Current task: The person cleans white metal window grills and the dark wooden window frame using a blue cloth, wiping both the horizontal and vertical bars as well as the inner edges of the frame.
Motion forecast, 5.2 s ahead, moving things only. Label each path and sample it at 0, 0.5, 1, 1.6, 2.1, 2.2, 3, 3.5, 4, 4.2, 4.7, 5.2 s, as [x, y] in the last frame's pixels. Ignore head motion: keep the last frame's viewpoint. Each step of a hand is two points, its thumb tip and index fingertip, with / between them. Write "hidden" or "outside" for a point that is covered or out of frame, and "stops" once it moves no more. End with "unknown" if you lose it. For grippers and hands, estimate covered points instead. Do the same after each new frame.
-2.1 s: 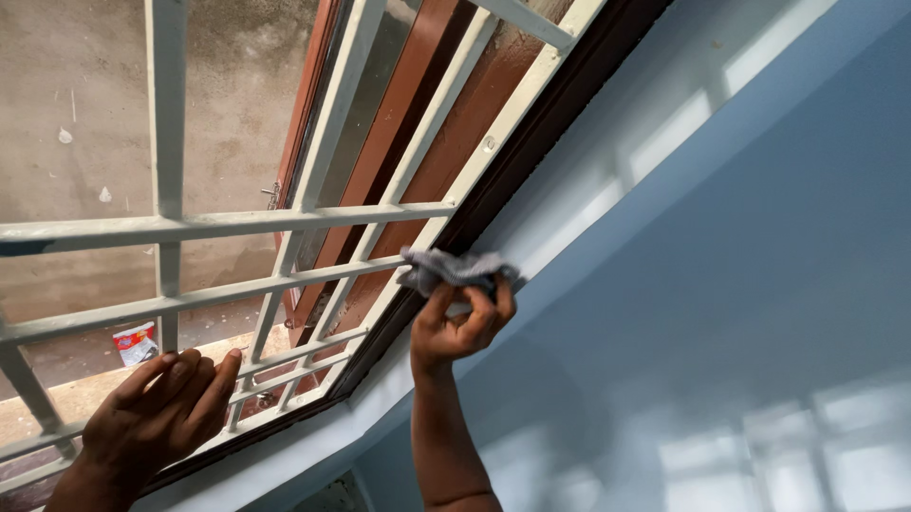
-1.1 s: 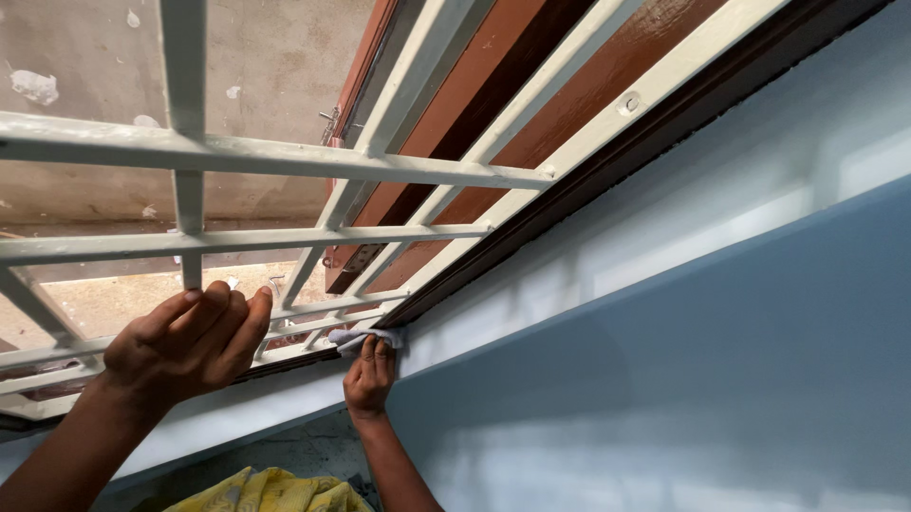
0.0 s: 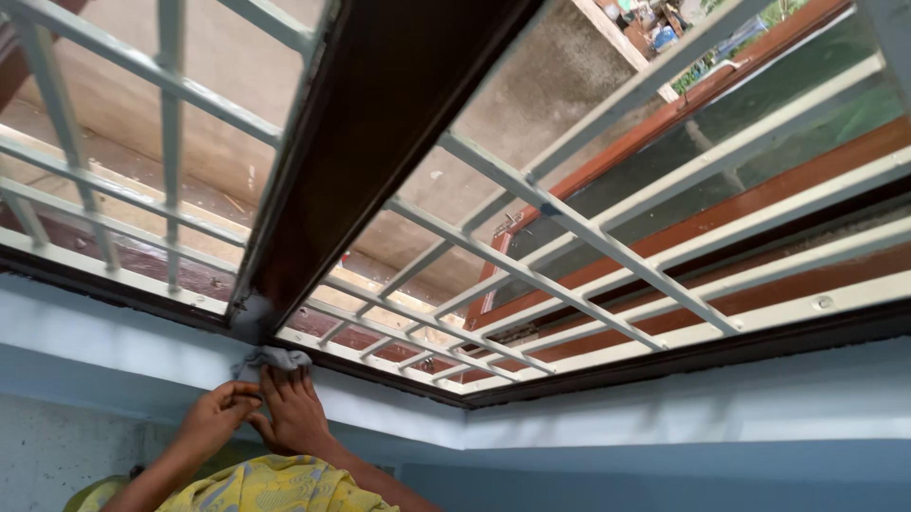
blue-grey cleaning cloth: [272, 363] [253, 338] [268, 258] [440, 205] [645, 336] [680, 360] [499, 396] [447, 404] [372, 385] [322, 368] [230, 361] [233, 340]
left hand: [254, 400]/[259, 392] [239, 372]/[225, 337] [242, 318]/[218, 252] [373, 230]/[399, 189] [594, 334]/[609, 323] [625, 353]/[640, 344] [482, 415]/[494, 395] [411, 419]/[418, 405] [339, 395]/[356, 379] [279, 379]/[288, 363] [226, 393]/[222, 357] [208, 353]/[207, 321]
right hand: [247, 416]/[267, 367] [267, 367]/[247, 344] [250, 304]/[250, 283] [415, 253]/[413, 211] [612, 342]/[633, 334] [638, 351]/[668, 350] [473, 402]/[491, 389] [411, 429]/[427, 402] [325, 418]/[344, 386] [295, 409]/[306, 368] [249, 379]/[235, 362] [237, 359]/[219, 343]

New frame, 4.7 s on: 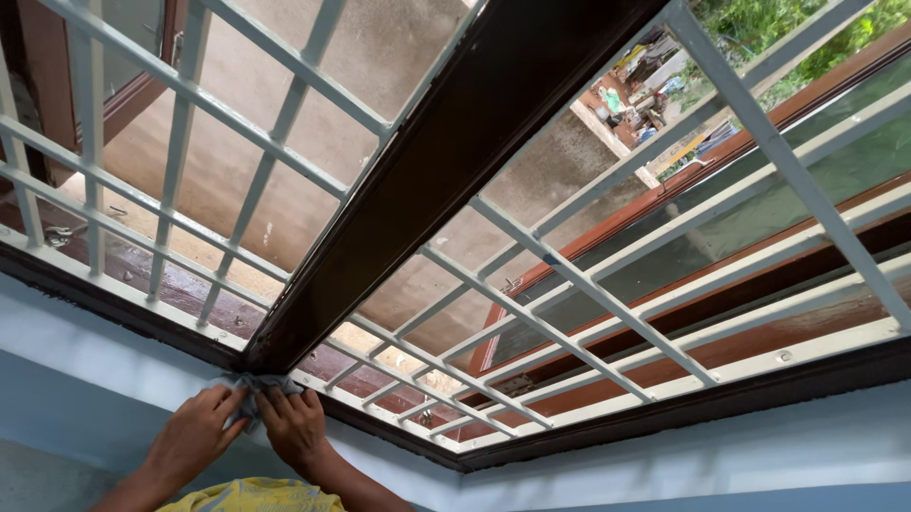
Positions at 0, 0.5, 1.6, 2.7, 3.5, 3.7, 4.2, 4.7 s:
blue-grey cleaning cloth: [253, 393] [267, 368] [576, 338] [629, 413] [568, 364] [559, 362] [512, 319] [459, 286]
left hand: [244, 426]/[245, 390] [240, 380]/[245, 349] [546, 332]/[575, 310] [597, 448]/[608, 425] [548, 401]/[561, 381] [533, 373]/[541, 362] [488, 339]/[499, 331] [437, 317]/[446, 305]
right hand: [270, 411]/[260, 393] [269, 383]/[258, 366] [546, 354]/[578, 330] [624, 436]/[641, 428] [567, 398]/[584, 398] [557, 375]/[567, 371] [509, 345]/[523, 335] [471, 310]/[482, 299]

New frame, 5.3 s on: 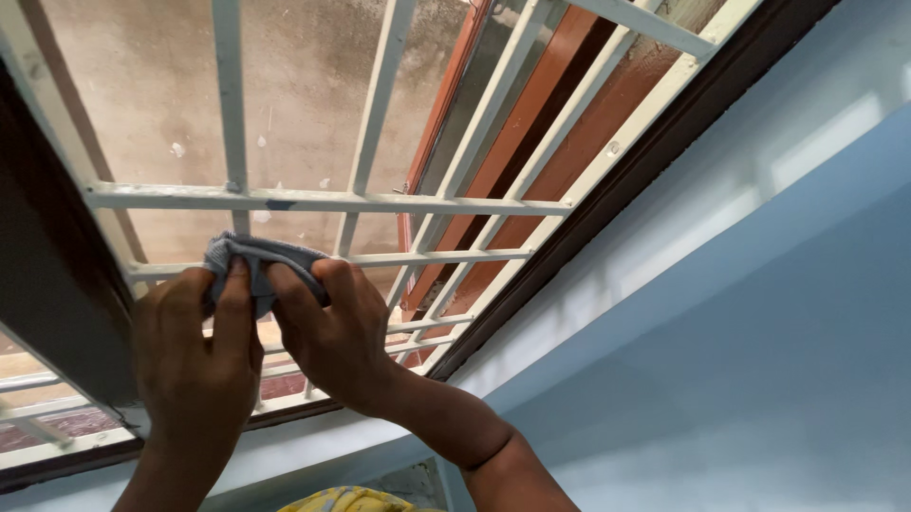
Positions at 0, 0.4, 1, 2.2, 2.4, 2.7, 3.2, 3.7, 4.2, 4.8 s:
blue-grey cleaning cloth: [260, 265] [455, 261] [548, 207] [104, 264] [165, 289] [159, 296] [226, 367] [269, 290] [334, 361] [342, 312]
left hand: [247, 291]/[236, 265] [425, 296]/[437, 269] [515, 248]/[519, 222] [111, 303]/[79, 266] [150, 330]/[129, 303] [163, 339]/[151, 306] [208, 390]/[208, 366] [255, 321]/[248, 288] [310, 392]/[306, 364] [323, 348]/[314, 313]
right hand: [274, 287]/[272, 266] [438, 287]/[459, 270] [541, 236]/[559, 215] [154, 297]/[145, 259] [199, 313]/[167, 314] [190, 334]/[187, 303] [243, 386]/[230, 382] [274, 309]/[272, 294] [339, 386]/[330, 379] [341, 336]/[344, 336]

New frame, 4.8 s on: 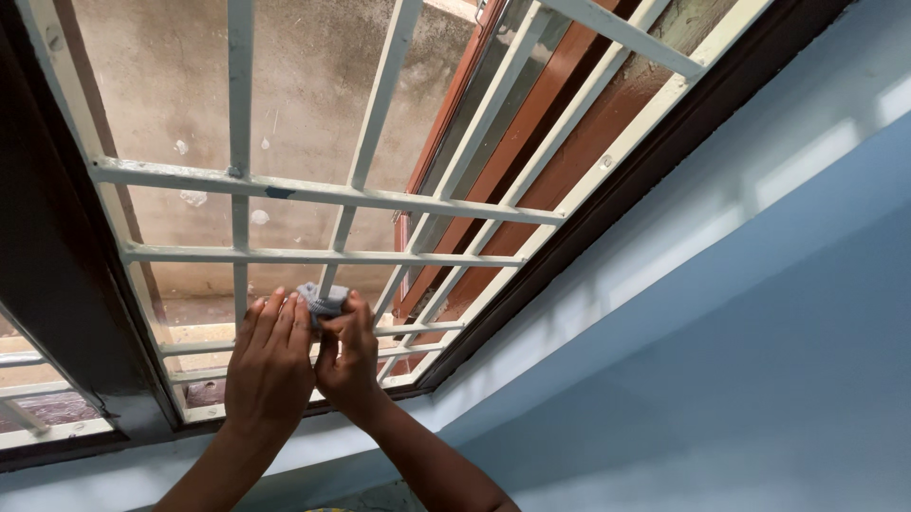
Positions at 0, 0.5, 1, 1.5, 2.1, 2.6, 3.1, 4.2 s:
blue-grey cleaning cloth: [325, 302] [406, 300] [387, 299] [486, 280] [443, 301] [555, 285] [499, 321] [596, 238]
left hand: [305, 335]/[298, 301] [377, 343]/[378, 311] [380, 327]/[379, 299] [448, 324]/[458, 290] [429, 346]/[432, 324] [505, 319]/[516, 273] [464, 363]/[473, 321] [557, 268]/[579, 238]
right hand: [322, 325]/[325, 324] [396, 330]/[403, 326] [385, 316]/[391, 322] [472, 302]/[482, 300] [442, 318]/[451, 324] [534, 294]/[537, 285] [485, 332]/[493, 328] [549, 252]/[573, 236]

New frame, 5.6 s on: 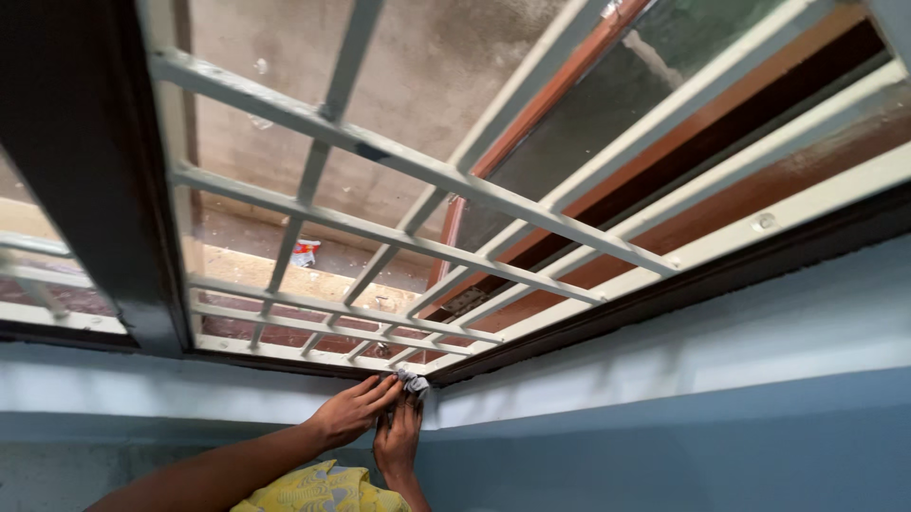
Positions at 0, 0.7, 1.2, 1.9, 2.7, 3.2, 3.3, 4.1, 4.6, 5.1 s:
blue-grey cleaning cloth: [410, 381] [259, 360] [168, 351] [105, 210] [124, 131] [172, 310] [163, 320] [201, 365] [147, 344] [186, 341]
left hand: [370, 420]/[388, 396] [229, 404]/[235, 373] [141, 381]/[142, 354] [9, 263]/outside [36, 226]/[41, 138] [124, 356]/[123, 329] [129, 362]/[124, 346] [180, 398]/[181, 386] [117, 360]/[108, 334] [171, 375]/[156, 360]
right hand: [384, 410]/[400, 385] [234, 405]/[242, 367] [172, 395]/[158, 366] [80, 272]/[95, 213] [95, 207]/[163, 157] [137, 351]/[147, 312] [141, 357]/[133, 324] [210, 419]/[190, 384] [145, 386]/[167, 319] [203, 363]/[189, 347]

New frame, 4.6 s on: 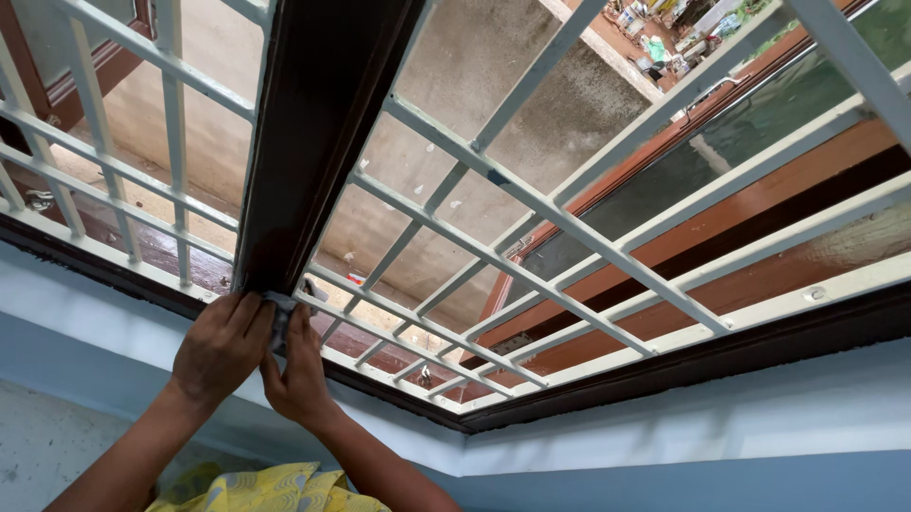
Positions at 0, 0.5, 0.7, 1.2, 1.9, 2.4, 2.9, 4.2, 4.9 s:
blue-grey cleaning cloth: [280, 319] [287, 330] [304, 357] [323, 320] [342, 364] [314, 346] [371, 378] [435, 375] [405, 378]
left hand: [261, 324]/[265, 301] [270, 355]/[263, 339] [292, 377]/[279, 369] [310, 323]/[318, 299] [330, 390]/[329, 368] [320, 352]/[311, 360] [337, 388]/[333, 378] [362, 366]/[364, 333] [354, 374]/[359, 336]
right hand: [263, 355]/[297, 303] [291, 353]/[286, 336] [312, 387]/[305, 367] [340, 329]/[353, 309] [329, 388]/[338, 371] [311, 357]/[325, 341] [372, 388]/[379, 365] [451, 377]/[452, 376] [421, 380]/[428, 377]

